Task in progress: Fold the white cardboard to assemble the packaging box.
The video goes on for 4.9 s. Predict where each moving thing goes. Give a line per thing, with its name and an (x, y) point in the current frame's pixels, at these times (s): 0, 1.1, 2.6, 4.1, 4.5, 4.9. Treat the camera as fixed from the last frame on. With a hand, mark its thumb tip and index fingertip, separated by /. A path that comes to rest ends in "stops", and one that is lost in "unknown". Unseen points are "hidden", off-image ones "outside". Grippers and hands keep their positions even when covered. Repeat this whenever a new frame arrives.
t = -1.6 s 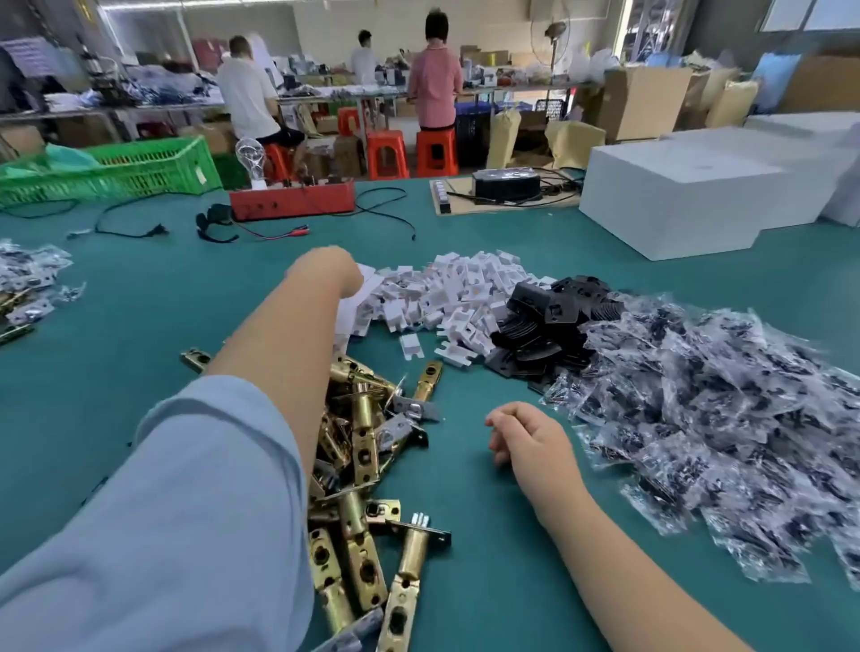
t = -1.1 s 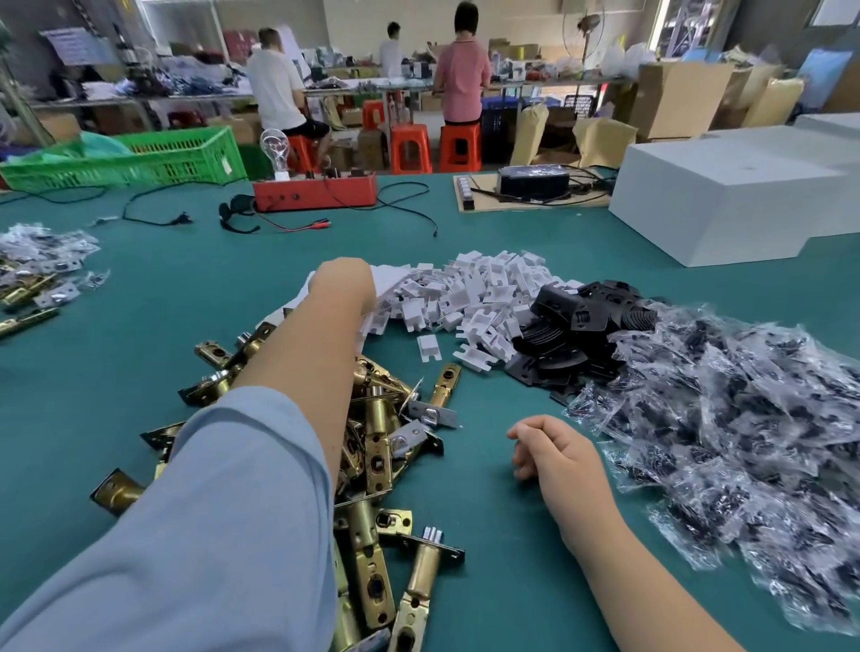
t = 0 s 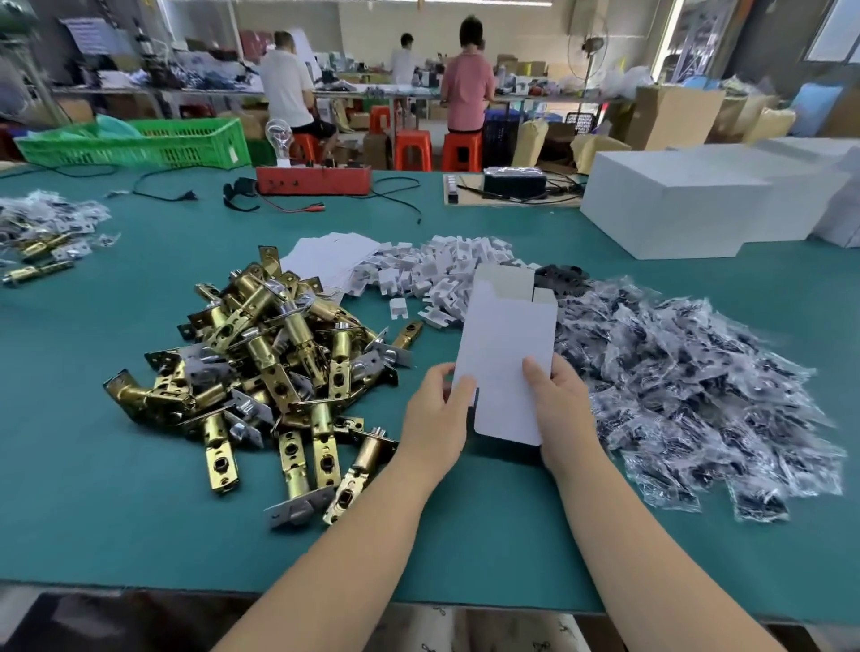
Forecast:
white cardboard packaging box: (505, 356) (503, 362) (497, 319) (486, 396) (492, 400) (500, 405)
left hand: (467, 371)/(469, 363) (482, 398)/(465, 342) (473, 358)/(451, 311) (460, 357)/(478, 384) (467, 358)/(475, 394) (474, 360)/(499, 394)
right hand: (524, 359)/(516, 352) (526, 361)/(524, 337) (518, 383)/(555, 304) (514, 361)/(521, 396) (537, 354)/(540, 392) (561, 349)/(553, 388)

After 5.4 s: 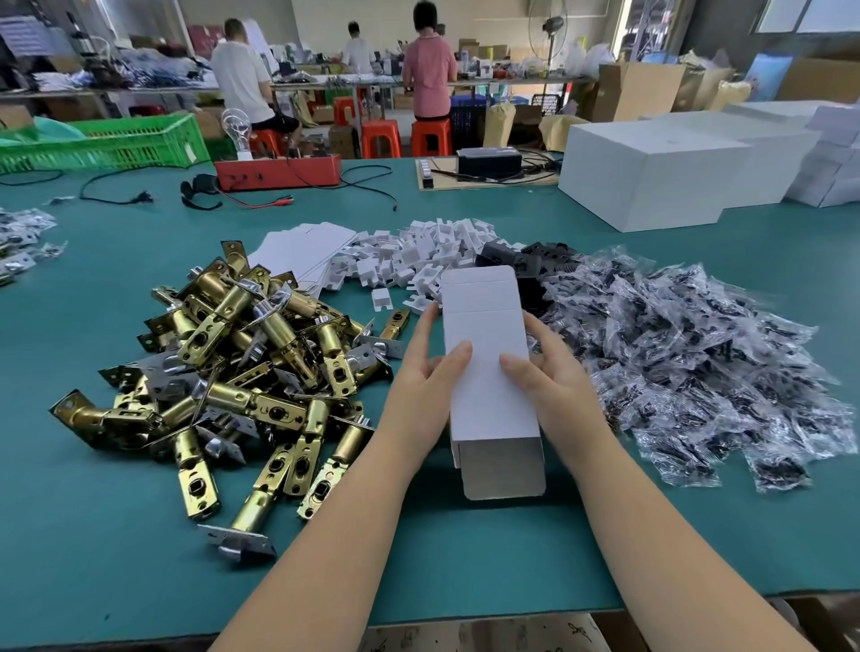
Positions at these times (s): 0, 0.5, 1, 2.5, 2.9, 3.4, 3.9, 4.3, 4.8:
white cardboard packaging box: (489, 376) (495, 389) (555, 391) (508, 364) (465, 347) (481, 363) (467, 361) (469, 364) (445, 344)
left hand: (465, 343)/(444, 300) (474, 355)/(471, 320) (486, 367)/(493, 321) (517, 410)/(505, 354) (457, 353)/(462, 337) (470, 371)/(461, 326) (430, 373)/(433, 320) (455, 373)/(439, 326) (446, 333)/(458, 319)

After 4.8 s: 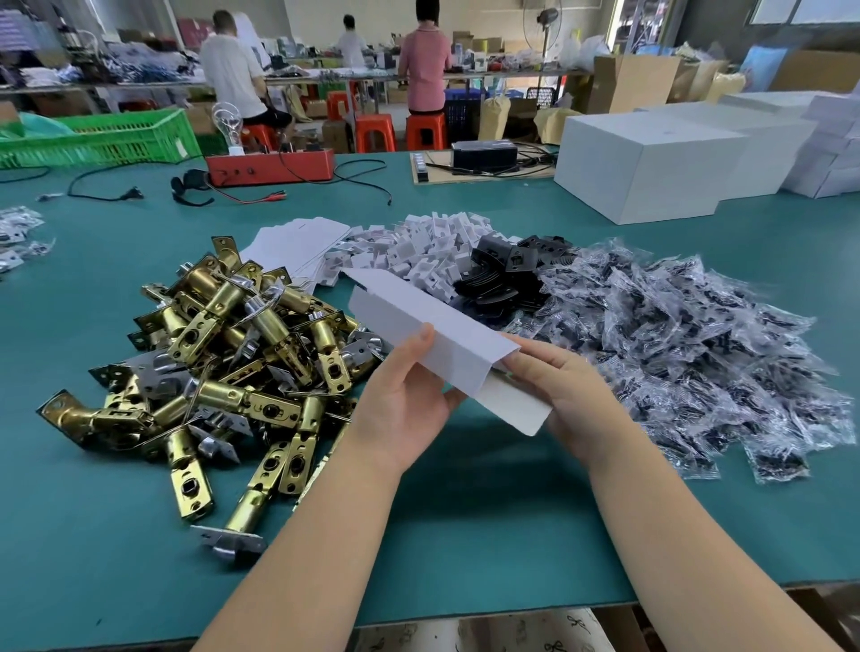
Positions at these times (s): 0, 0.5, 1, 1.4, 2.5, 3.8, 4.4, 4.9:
white cardboard packaging box: (441, 339) (434, 337) (462, 347) (456, 344) (473, 359) (455, 344) (497, 361) (505, 354)
left hand: (442, 328)/(454, 313) (462, 360)/(455, 306) (501, 398)/(481, 357) (499, 379)/(491, 338) (503, 408)/(496, 359) (502, 375)/(442, 329) (492, 378)/(483, 328) (502, 389)/(503, 357)
right hand: (500, 358)/(481, 342) (545, 322)/(499, 322) (510, 341)/(477, 364) (523, 335)/(493, 348) (528, 337)/(492, 345) (475, 391)/(479, 321) (530, 325)/(472, 343) (530, 320)/(474, 339)

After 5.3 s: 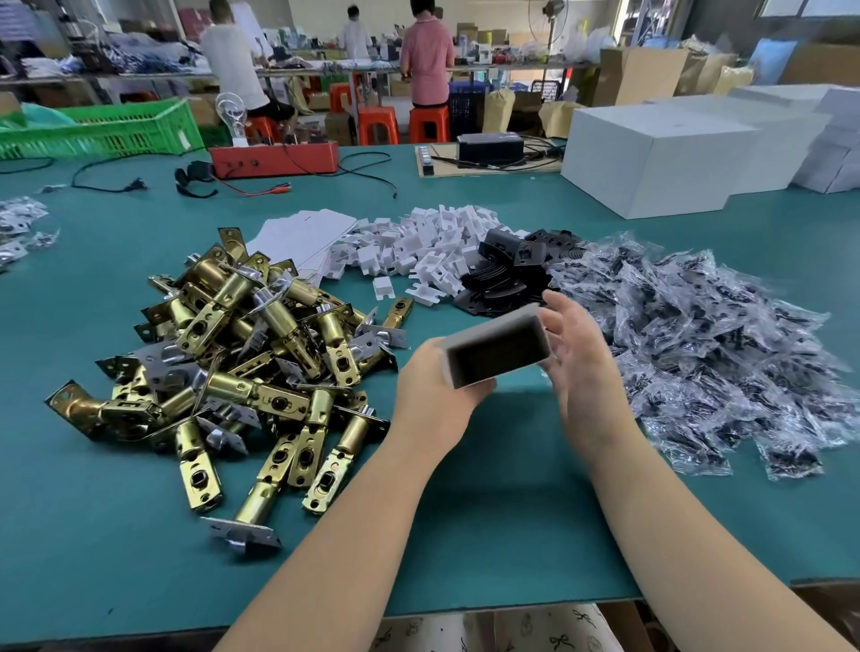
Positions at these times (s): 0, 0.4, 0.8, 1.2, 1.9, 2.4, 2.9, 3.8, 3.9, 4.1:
white cardboard packaging box: (496, 348) (508, 350) (513, 338) (495, 347) (496, 349) (493, 347) (491, 348) (491, 361) stops
left hand: (491, 377)/(477, 336) (481, 393)/(494, 369) (525, 356)/(480, 312) (437, 314)/(492, 302) (459, 346)/(488, 328) (441, 343)/(474, 308) (459, 338)/(469, 292) (471, 331)/(466, 313) stops
right hand: (545, 306)/(530, 293) (531, 330)/(499, 333) (542, 315)/(499, 318) (545, 323)/(483, 334) (549, 325)/(500, 340) (544, 336)/(514, 314) (513, 345)/(521, 292) (493, 346)/(504, 332) (490, 352)/(505, 326) (486, 354)/(521, 301)

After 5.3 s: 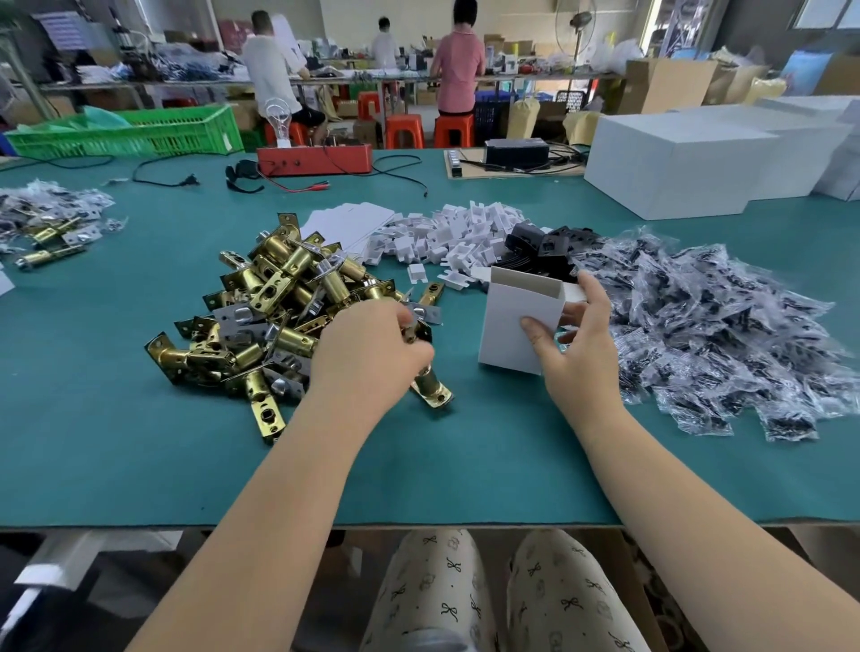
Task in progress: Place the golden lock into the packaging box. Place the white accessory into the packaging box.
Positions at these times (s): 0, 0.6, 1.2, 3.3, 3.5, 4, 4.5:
white cardboard packaging box: (520, 323) (532, 314) (522, 328) (512, 307) (514, 302) (518, 317) (517, 311)
golden lock latch: (422, 370) (489, 230) (526, 248) hidden hidden (538, 327) hidden
white plastic accessory: hidden hidden hidden (485, 245) (536, 212) (534, 294) hidden
left hand: (419, 341)/(411, 315) (486, 176)/(475, 157) (540, 203)/(525, 186) (486, 289)/(483, 270) (484, 289)/(488, 274) (488, 306)/(505, 287) (478, 293)/(501, 273)
right hand: (527, 319)/(576, 273) (527, 317)/(556, 303) (517, 314)/(544, 324) (495, 250)/(489, 254) (547, 222)/(549, 210) (561, 291)/(538, 267) (555, 227)/(539, 231)

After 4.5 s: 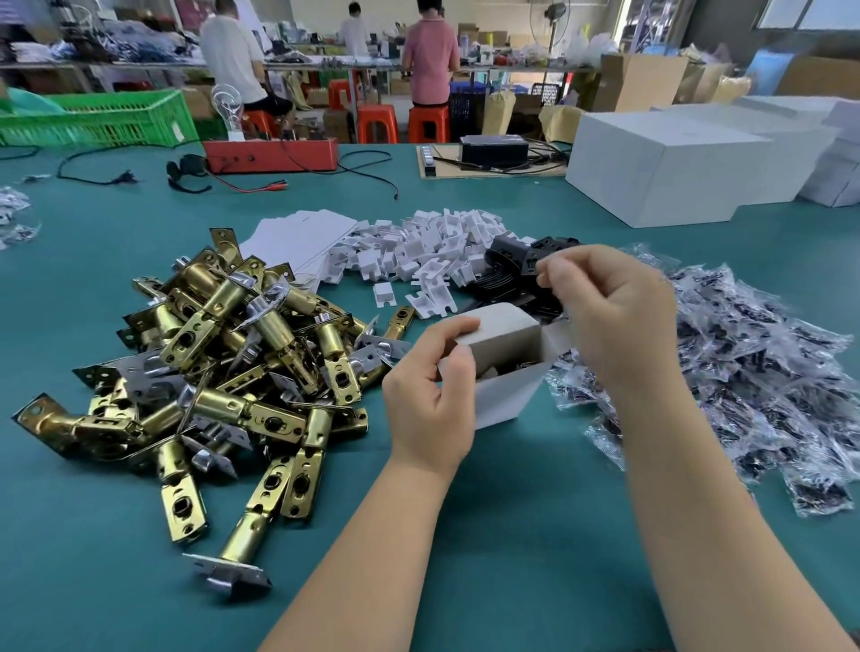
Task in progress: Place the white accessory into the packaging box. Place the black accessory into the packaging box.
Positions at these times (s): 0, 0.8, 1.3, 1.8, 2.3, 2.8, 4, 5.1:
white cardboard packaging box: (503, 368) (502, 366) (491, 367) (470, 351) (497, 356) (506, 357) (460, 353) (491, 362)
black strike plate accessory: hidden hidden (537, 252) (548, 266) (524, 290) (522, 301) hidden hidden
left hand: (454, 344)/(482, 318) (447, 338)/(474, 319) (452, 323)/(471, 315) (449, 322)/(448, 305) (542, 376)/(464, 309) (536, 360)/(488, 310) (490, 335)/(463, 312) (520, 384)/(520, 340)
right hand: (549, 260)/(529, 266) (513, 310)/(515, 309) (550, 261)/(541, 250) (564, 267)/(567, 245) (528, 277)/(531, 255) (520, 280)/(517, 267) (554, 312)/(536, 294) (538, 292)/(554, 281)

